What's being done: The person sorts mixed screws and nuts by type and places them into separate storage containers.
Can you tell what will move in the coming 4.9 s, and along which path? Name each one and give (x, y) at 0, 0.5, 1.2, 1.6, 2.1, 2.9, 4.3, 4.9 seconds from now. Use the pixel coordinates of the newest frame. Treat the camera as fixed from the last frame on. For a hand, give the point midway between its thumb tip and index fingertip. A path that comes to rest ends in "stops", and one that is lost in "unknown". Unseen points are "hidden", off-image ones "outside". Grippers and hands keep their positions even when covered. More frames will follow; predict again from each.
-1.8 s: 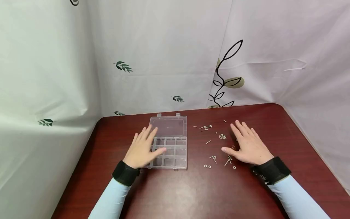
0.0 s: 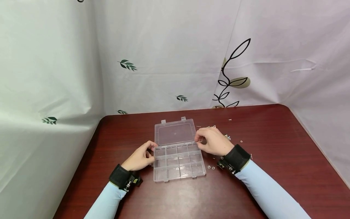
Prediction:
long silver screw: (197, 142) (193, 149) (193, 149) hidden hidden hidden hidden hidden
long silver screw: hidden hidden hidden (214, 151) (213, 151) (200, 139) (196, 150) (196, 150)
right hand: (199, 144) (198, 140) (215, 151) (218, 152) (217, 152) (201, 142) (223, 134) (244, 157)

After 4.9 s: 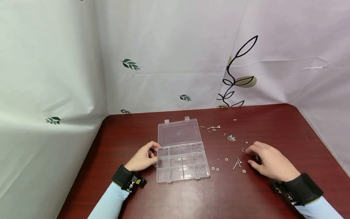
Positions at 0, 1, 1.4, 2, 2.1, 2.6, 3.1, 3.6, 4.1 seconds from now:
long silver screw: (239, 163) (239, 163) (239, 162) (213, 150) (208, 148) (199, 150) hidden hidden hidden
long silver screw: (235, 165) (235, 165) (235, 165) hidden hidden hidden hidden hidden (220, 161)
right hand: (249, 160) (245, 169) (247, 169) (222, 153) (216, 151) (207, 140) (231, 163) (237, 170) (228, 165)

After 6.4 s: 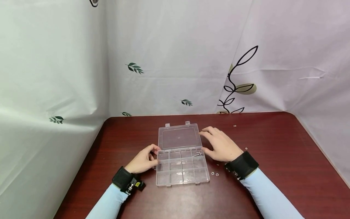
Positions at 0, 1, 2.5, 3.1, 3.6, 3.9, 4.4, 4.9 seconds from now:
long silver screw: hidden (209, 133) (208, 139) (197, 147) (198, 154) hidden hidden hidden
right hand: (202, 142) (211, 134) (212, 140) (199, 148) (198, 144) (203, 139) (204, 133) (204, 132)

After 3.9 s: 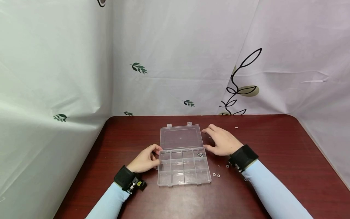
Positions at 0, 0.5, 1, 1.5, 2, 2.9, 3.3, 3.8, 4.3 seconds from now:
right hand: (205, 140) (206, 134) (206, 133) (208, 135) (209, 135) (200, 161) (205, 158) (222, 148) (254, 158)

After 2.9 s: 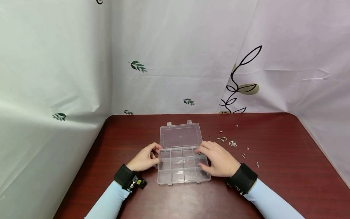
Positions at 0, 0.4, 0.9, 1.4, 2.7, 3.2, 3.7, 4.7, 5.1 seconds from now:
thin silver screw: (258, 164) (258, 164) hidden hidden (255, 161) (221, 155) (198, 164) hidden hidden
right hand: (199, 160) (204, 156) (222, 147) (254, 156) (260, 165) (228, 158) (204, 157) (224, 140) (226, 142)

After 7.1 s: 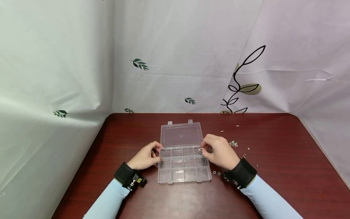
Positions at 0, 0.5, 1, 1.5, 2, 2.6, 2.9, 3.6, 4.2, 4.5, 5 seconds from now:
thick silver bolt: (201, 149) (191, 153) stops
thick silver bolt: (237, 165) (237, 165) (237, 165) (237, 165) (237, 165) (235, 167) (227, 162) (191, 152) (187, 153) stops
right hand: (205, 150) (191, 151) (199, 150) (229, 154) (237, 168) (240, 169) (231, 163) (196, 151) (196, 147) (210, 153) (226, 166)

